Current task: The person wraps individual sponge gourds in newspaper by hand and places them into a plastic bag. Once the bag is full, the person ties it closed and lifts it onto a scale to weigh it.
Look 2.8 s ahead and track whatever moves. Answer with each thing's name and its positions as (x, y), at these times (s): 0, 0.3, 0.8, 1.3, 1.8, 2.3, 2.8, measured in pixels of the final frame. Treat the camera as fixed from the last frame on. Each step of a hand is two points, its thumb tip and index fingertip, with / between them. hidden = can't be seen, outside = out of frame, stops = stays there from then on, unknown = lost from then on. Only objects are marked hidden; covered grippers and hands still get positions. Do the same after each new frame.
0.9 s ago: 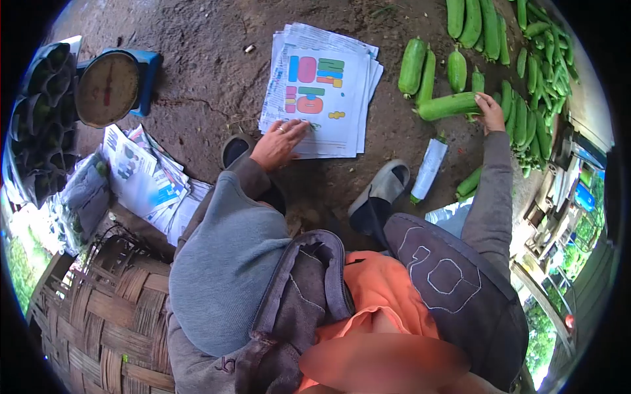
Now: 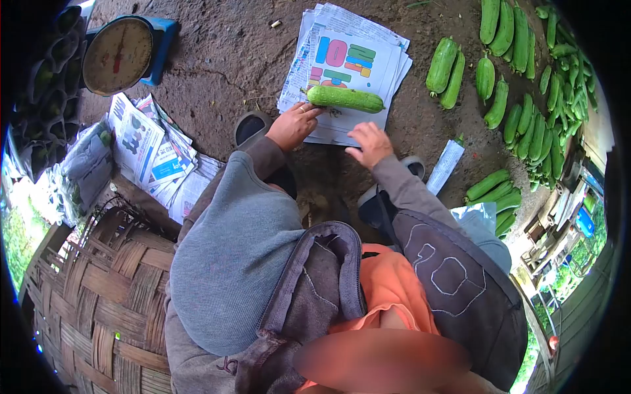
newspaper sheet with colorful blocks: (341, 82) (341, 82) (341, 81) (345, 74) (345, 65) (347, 61) (298, 79)
left hand: (311, 127)/(310, 124) (313, 128)/(316, 122) (313, 135)/(319, 120) (316, 115)/(318, 109) (320, 79)/(317, 73) (309, 90)/(311, 100) (290, 76)/(300, 70)
right hand: (352, 148)/(352, 134) (351, 147)/(348, 131) (359, 137)/(356, 129) (368, 129)/(368, 122) (362, 105)/(366, 96) (336, 94)/(339, 74) (307, 78)/(314, 60)

